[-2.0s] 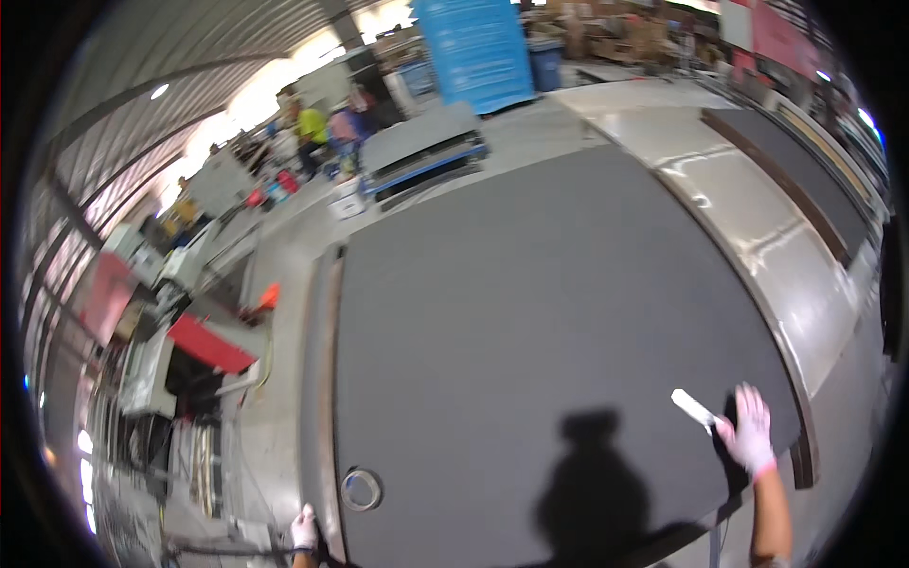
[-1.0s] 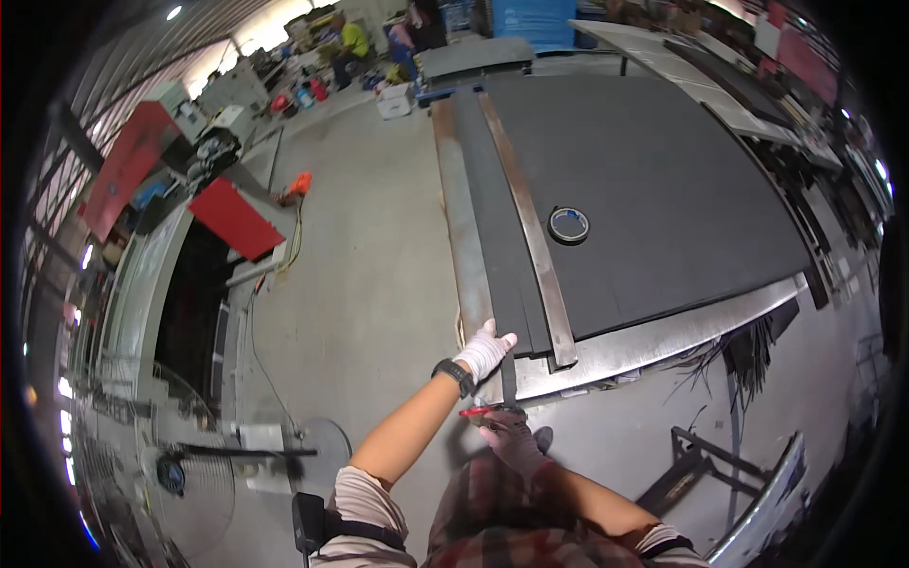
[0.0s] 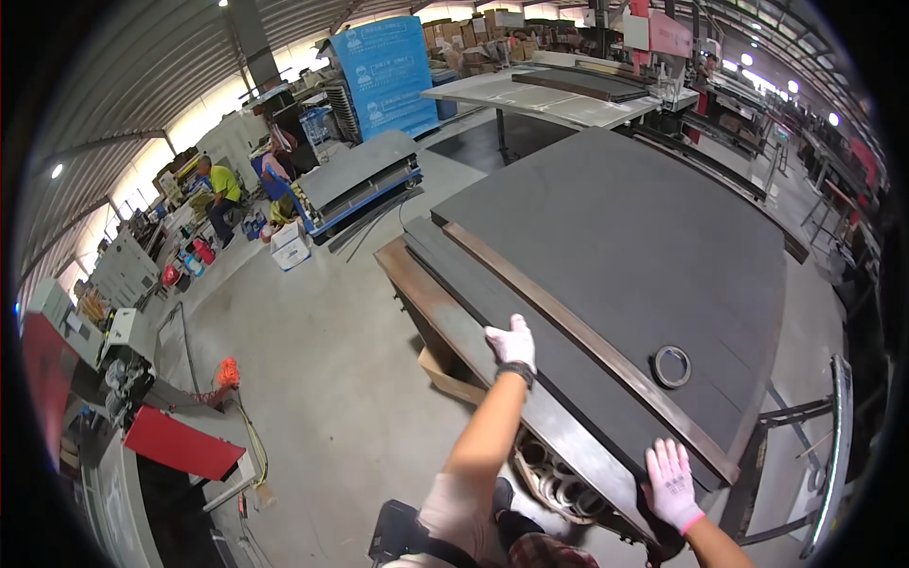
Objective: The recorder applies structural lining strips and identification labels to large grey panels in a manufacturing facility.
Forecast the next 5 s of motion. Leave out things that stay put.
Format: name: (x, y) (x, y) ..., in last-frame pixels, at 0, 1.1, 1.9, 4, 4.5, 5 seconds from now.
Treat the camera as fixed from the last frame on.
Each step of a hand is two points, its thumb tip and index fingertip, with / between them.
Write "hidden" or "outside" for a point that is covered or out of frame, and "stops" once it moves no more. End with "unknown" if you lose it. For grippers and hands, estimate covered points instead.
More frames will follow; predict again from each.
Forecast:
stack of long dark grey foam strips: (534, 345) (502, 316) (489, 279) hidden (510, 200) (510, 200)
long rusty brown metal bar: hidden hidden hidden hidden (490, 224) (500, 163)
left hand: (520, 314)/(495, 327) (462, 283)/(443, 287) (454, 286)/(436, 286) (455, 219)/(453, 223) (497, 226)/(494, 239) (560, 139)/(567, 145)
right hand: (648, 487)/(654, 451) (668, 538)/(680, 502) (567, 442)/(608, 424) (467, 276)/(474, 292) (398, 215)/(398, 223) (399, 203)/(410, 200)

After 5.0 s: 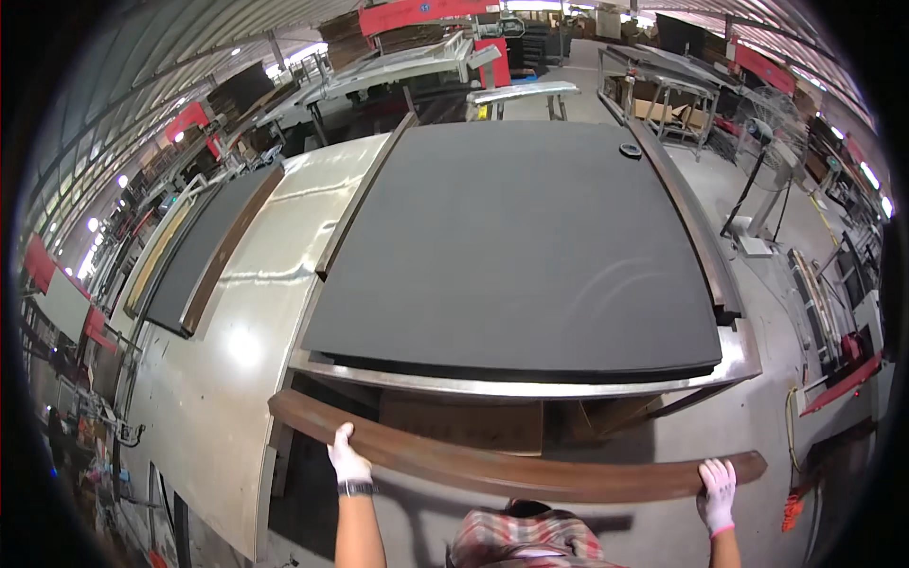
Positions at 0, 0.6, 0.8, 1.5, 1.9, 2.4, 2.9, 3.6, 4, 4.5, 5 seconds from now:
long rusty brown metal bar: (518, 476) (557, 380) (582, 392) (544, 350) (519, 340) (504, 321) (494, 307) (516, 289) (537, 358) (621, 382) (621, 382)
left hand: (350, 429)/(345, 422) (286, 344)/(277, 352) (270, 354)/(274, 352) (278, 325)/(279, 331) (291, 307)/(292, 307) (289, 289)/(288, 295) (285, 285)/(287, 291) (289, 275)/(291, 281) (305, 328)/(305, 329) (335, 241)/(320, 236) (347, 223)/(334, 228)
right hand: (706, 489)/(704, 468) (764, 364)/(763, 382) (754, 365)/(750, 380) (763, 338)/(762, 352) (756, 318)/(760, 331) (745, 318)/(741, 338) (739, 306)/(732, 317) (742, 298)/(738, 306) (769, 339)/(770, 346) (705, 250)/(731, 258) (689, 238)/(710, 234)

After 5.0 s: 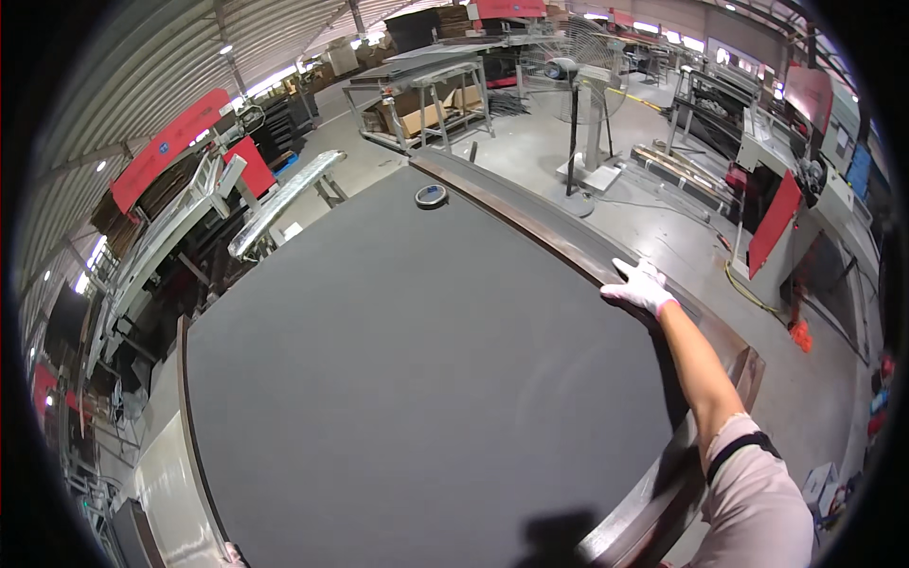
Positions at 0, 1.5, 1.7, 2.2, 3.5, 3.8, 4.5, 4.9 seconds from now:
long rusty brown metal bar: (658, 532) (637, 549) (635, 545) (632, 535) hidden hidden hidden hidden
left hand: (232, 545)/(227, 548) outside outside outside (652, 491)/(652, 487) (777, 404)/(776, 400) (714, 252)/(711, 252) (654, 194)/(652, 196)
right hand: (606, 295)/(620, 260) (751, 337)/(747, 347) (747, 339)/(742, 351) (738, 334)/(733, 345) (675, 489)/(668, 484) (792, 392)/(780, 392) (726, 266)/(720, 267) (656, 212)/(650, 214)

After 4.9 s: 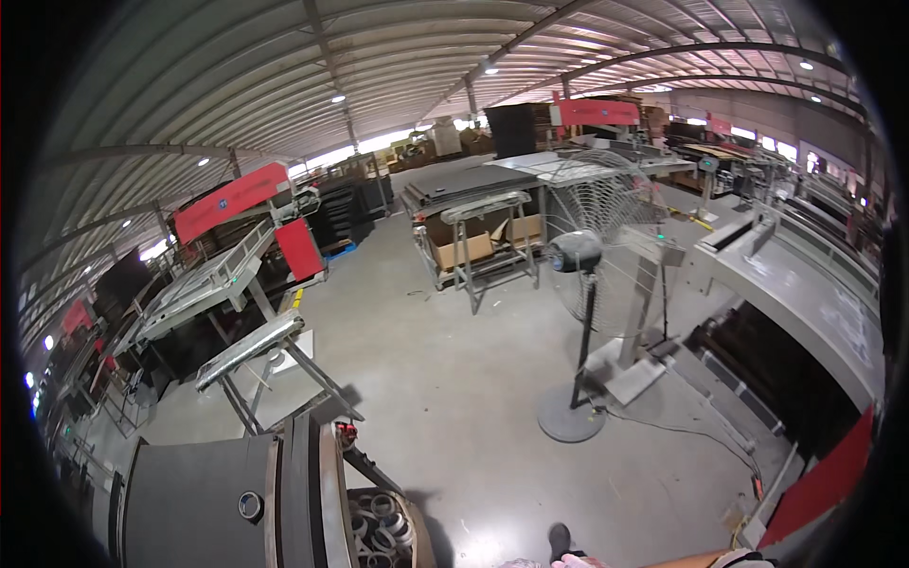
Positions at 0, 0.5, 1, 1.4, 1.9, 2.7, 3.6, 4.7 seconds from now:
stack of white paper labels: hidden hidden (384, 363) (290, 355) (266, 397) (258, 426) (251, 439) (237, 436)
left hand: outside (468, 453)/(469, 453) (370, 359)/(373, 364) (288, 358)/(282, 370) (256, 403)/(250, 413) (255, 436)/(258, 448) (246, 450)/(251, 471) (277, 490)/(282, 494)
right hand: outside (471, 445)/(457, 446) (389, 350)/(387, 356) (295, 347)/(291, 356) (263, 389)/(261, 405) (247, 421)/(253, 437) (242, 439)/(248, 442) (229, 435)/(234, 438)

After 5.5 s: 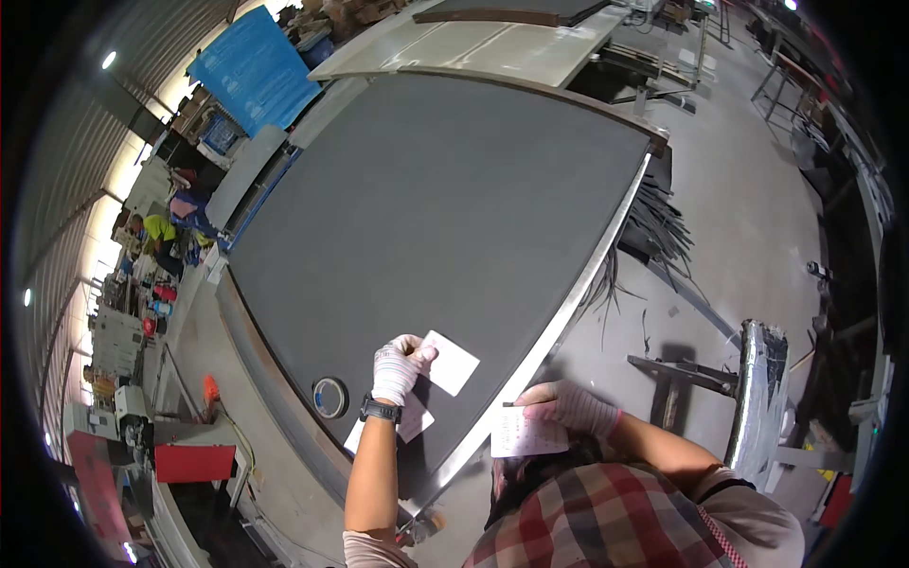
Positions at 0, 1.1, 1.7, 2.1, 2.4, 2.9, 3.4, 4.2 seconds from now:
stack of white paper labels: (527, 430) (523, 364) (552, 334) (559, 311) (583, 296) (600, 289) (589, 288) (619, 233)
white paper label with red print: hidden hidden hidden hidden hidden (419, 314) (439, 305) (515, 253)
white paper label with red print: hidden hidden hidden hidden (542, 274) (573, 217) stops
left hand: (433, 350)/(421, 343) (483, 345)/(481, 328) (531, 321)/(517, 308) (532, 302)/(526, 294) (507, 277)/(502, 282) (476, 335)/(425, 287) (445, 310)/(410, 295) (585, 210)/(548, 178)
right hand: (528, 413)/(519, 408) (536, 355)/(523, 342) (563, 316)/(557, 318) (568, 294)/(560, 299) (588, 279)/(578, 287) (609, 273)/(601, 276) (603, 273)/(593, 277) (636, 221)/(627, 226)

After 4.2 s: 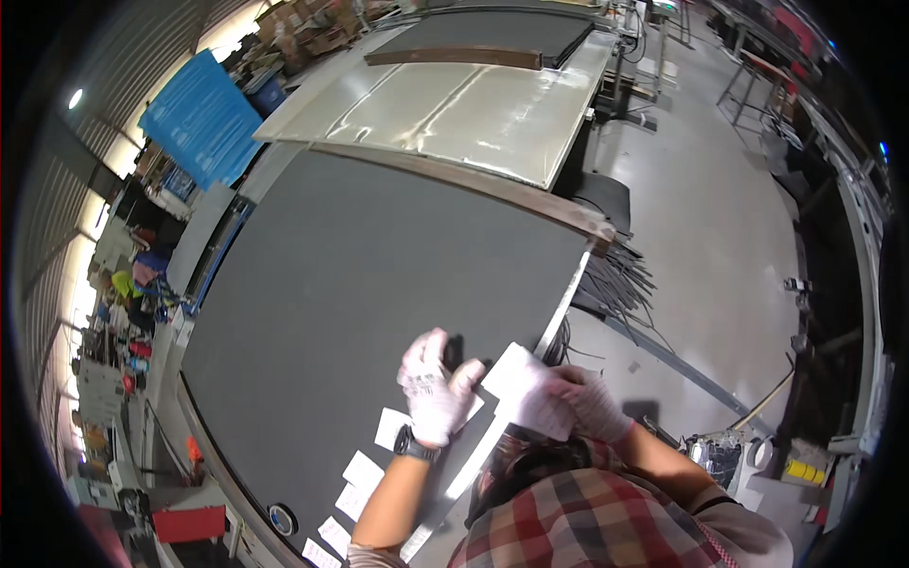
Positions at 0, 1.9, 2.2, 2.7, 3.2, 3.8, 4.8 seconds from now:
stack of white paper labels: (530, 392) (583, 310) (589, 304) (596, 322) (511, 452) (521, 454) (523, 554)
white paper label with red print: hidden (554, 293) (552, 293) (554, 254) stops
left hand: (486, 373)/(443, 336) (545, 292)/(532, 272) (531, 282)/(531, 272) (573, 317)/(539, 306) (516, 452)/(511, 430) (519, 458)/(511, 436) (536, 546)/(521, 536)
right hand: (550, 379)/(543, 378) (595, 293)/(589, 299) (598, 287)/(593, 295) (613, 315)/(601, 314) (547, 332)/(541, 314) (604, 289)/(605, 278) (516, 561)/(511, 563)

